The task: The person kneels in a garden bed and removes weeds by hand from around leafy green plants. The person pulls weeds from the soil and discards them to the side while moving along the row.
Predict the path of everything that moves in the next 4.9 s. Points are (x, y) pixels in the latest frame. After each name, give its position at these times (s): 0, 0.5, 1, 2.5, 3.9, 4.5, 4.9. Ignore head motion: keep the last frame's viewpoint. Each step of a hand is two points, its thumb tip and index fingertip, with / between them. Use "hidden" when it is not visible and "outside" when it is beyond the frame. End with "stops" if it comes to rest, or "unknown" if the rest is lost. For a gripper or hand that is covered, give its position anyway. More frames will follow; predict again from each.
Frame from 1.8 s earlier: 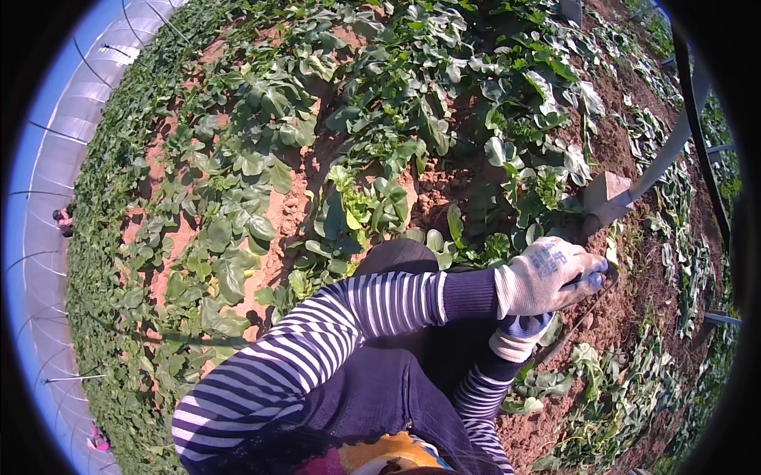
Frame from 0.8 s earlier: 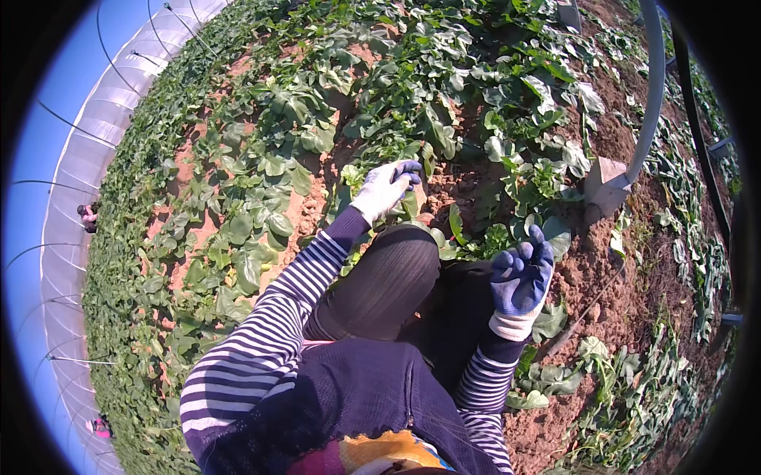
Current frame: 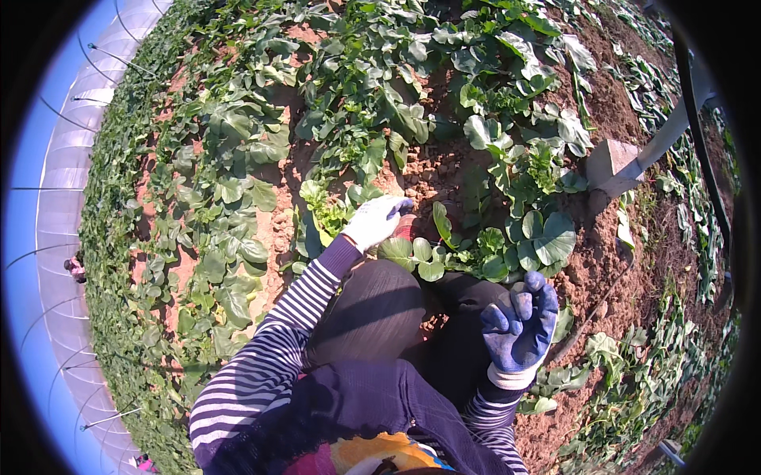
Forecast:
left hand: (397, 215)/(406, 201) (354, 123)/(347, 124) (352, 121)/(343, 122) (491, 131)/(485, 124) (487, 133)/(484, 119) (490, 132)/(484, 114) (495, 127)/(494, 124)

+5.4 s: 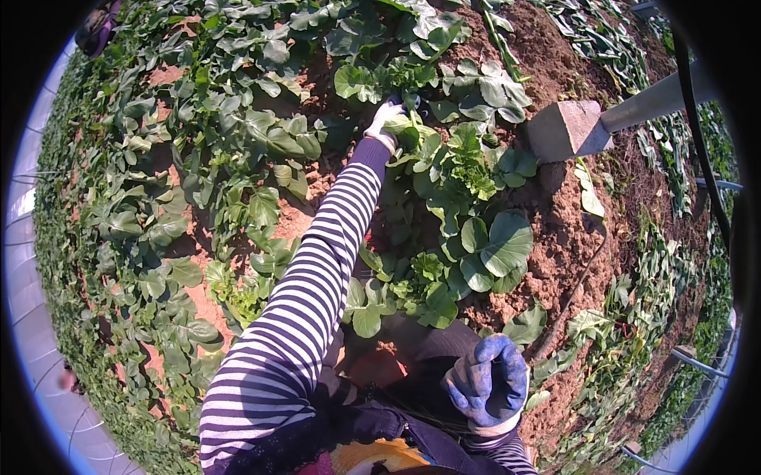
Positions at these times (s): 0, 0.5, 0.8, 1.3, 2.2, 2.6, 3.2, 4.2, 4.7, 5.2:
large lobed gray-green leaf: (495, 88) (495, 88) (495, 88) (495, 88) (495, 88) (495, 88) (488, 86) (472, 93) stops
light green leaf: (404, 121) (476, 175) (539, 235) (630, 369) hidden hidden hidden hidden hidden hidden
left hand: (396, 102)/(400, 95) (379, 106)/(377, 102) (402, 115)/(409, 111) (535, 170)/(532, 151) (379, 96)/(374, 81) (403, 92)/(404, 74) (424, 93)/(418, 72) (468, 146)/(459, 116) (457, 83)/(454, 77) (394, 56)/(388, 50)
right hand: (517, 348)/(483, 356) (513, 356)/(478, 358) (509, 367)/(472, 363) (511, 367)/(472, 360) (513, 371)/(476, 365) (514, 355)/(479, 371) (516, 354)/(478, 365) (512, 361)/(470, 356) (515, 365)/(475, 362) (516, 354)/(480, 364)

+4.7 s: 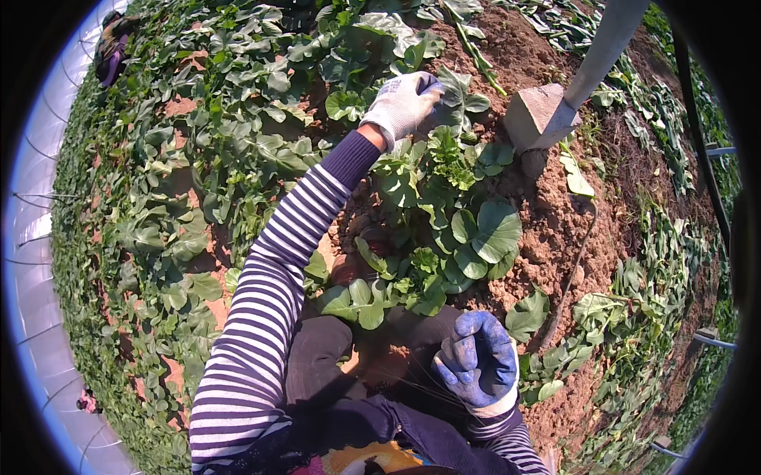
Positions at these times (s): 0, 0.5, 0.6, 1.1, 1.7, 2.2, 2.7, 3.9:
green leaf with pale stalk: hidden hidden hidden (357, 54) (299, 67) (653, 253) hidden hidden
left hand: (434, 93)/(433, 89) (385, 78)/(380, 73) (387, 84)/(383, 81) (377, 69)/(382, 72) (331, 57)/(341, 57) (547, 205)/(546, 183) (379, 136)/(380, 125) (424, 92)/(414, 93)
right hand: (501, 329)/(461, 327) (502, 319)/(467, 330) (504, 319)/(470, 331) (508, 315)/(473, 327) (503, 319)/(465, 321) (503, 324)/(462, 326) (507, 319)/(468, 326) (512, 314)/(476, 322)

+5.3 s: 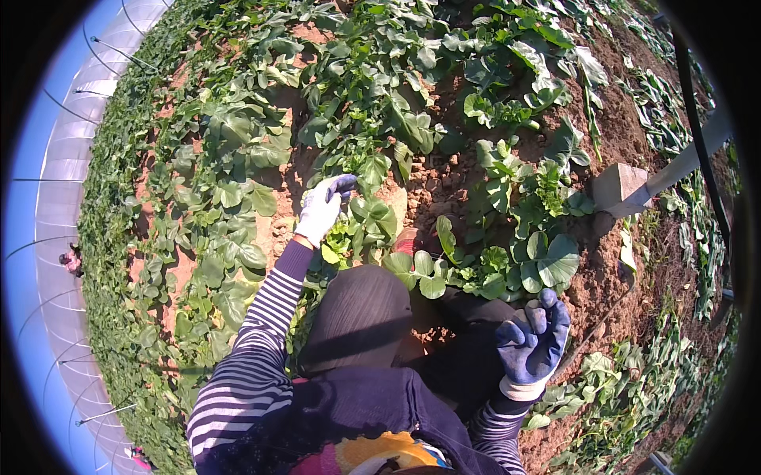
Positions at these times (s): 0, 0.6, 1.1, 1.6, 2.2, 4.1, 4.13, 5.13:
bunch of wilted leaves: (601, 374) (601, 374) (601, 374) (601, 374) (599, 382) (628, 386) stops
left hand: (343, 194)/(356, 178) (394, 237)/(398, 217) (517, 380)/(551, 357) (506, 324)/(522, 305) (502, 322)/(523, 310) (499, 323)/(520, 309) (498, 322)/(519, 307) (493, 327)/(519, 313)
right hand: (567, 313)/(548, 294) (561, 315)/(542, 289) (594, 357)/(592, 333) (545, 366)/(561, 368) (569, 389)/(590, 401) (607, 378)/(610, 373) (601, 371)/(605, 367) (569, 339)/(577, 332)

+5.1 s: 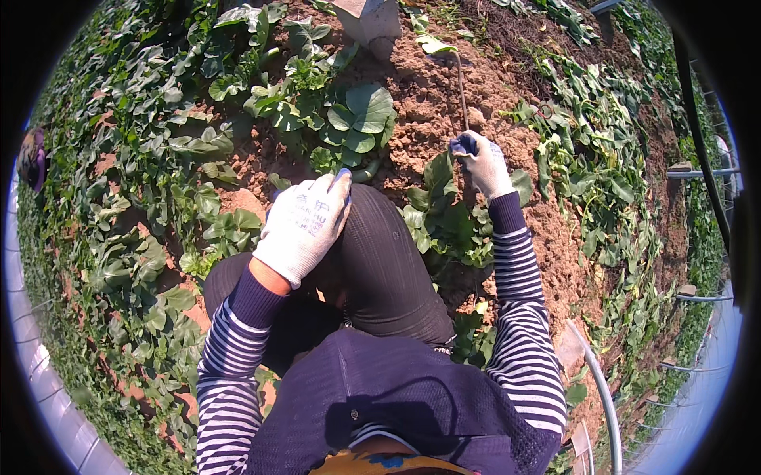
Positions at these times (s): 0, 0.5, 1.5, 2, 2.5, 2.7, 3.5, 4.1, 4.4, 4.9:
small metal hand hoe: (463, 104) (463, 104) (463, 104) (394, 89) (346, 114) (373, 91) (388, 92) (453, 98) stops
left hand: (341, 206)/(345, 174) (341, 209)/(353, 181) (354, 208)/(360, 176) (355, 199)/(364, 172) (352, 196)/(356, 170) (352, 202)/(359, 177) (383, 211)/(366, 181) (384, 216)/(375, 181) (347, 220)/(358, 176) (305, 216)/(313, 181)
right hand: (457, 150)/(458, 139) (521, 146)/(511, 138) (490, 135)/(476, 130) (438, 143)/(427, 147) (398, 164)/(392, 159) (419, 152)/(412, 144) (427, 157)/(428, 147) (438, 157)/(432, 165) (450, 125)/(442, 119) (450, 131)/(449, 133)

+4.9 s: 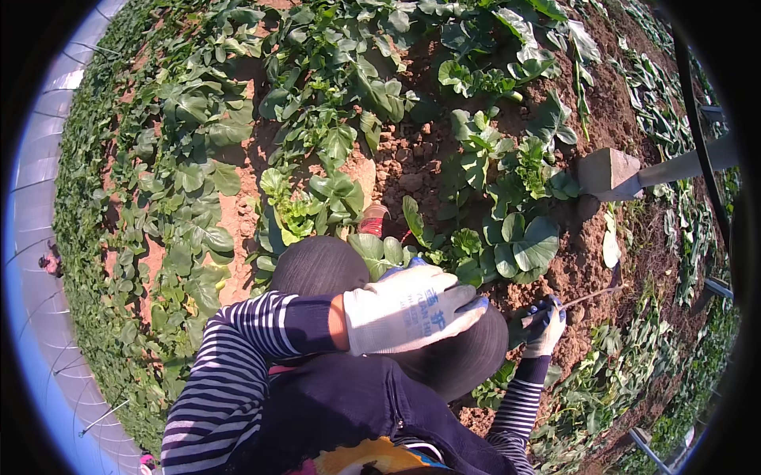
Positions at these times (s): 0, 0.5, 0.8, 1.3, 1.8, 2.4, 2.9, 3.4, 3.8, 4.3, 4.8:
small metal hand hoe: (585, 298) (577, 290) (461, 191) (442, 99) (437, 132) (429, 167) (409, 178) (475, 133) (476, 166) (209, 183) (255, 190)
left hand: (450, 324)/(481, 306) (445, 341)/(487, 316) (435, 339)/(476, 326) (424, 330)/(456, 309) (449, 335)/(457, 323) (466, 361)/(497, 335) (497, 318)/(506, 284) (471, 248)/(436, 208) (479, 283)/(459, 220) (221, 229)/(230, 211) (260, 223)/(253, 222)
right hand: (554, 300)/(551, 298) (540, 339)/(550, 327) (479, 241)/(482, 221) (438, 126)/(444, 125) (439, 165)/(444, 158) (434, 198)/(434, 201) (418, 198)/(413, 204) (471, 193)/(462, 169) (459, 215)/(471, 190) (535, 296)/(529, 269) (504, 288)/(502, 264)

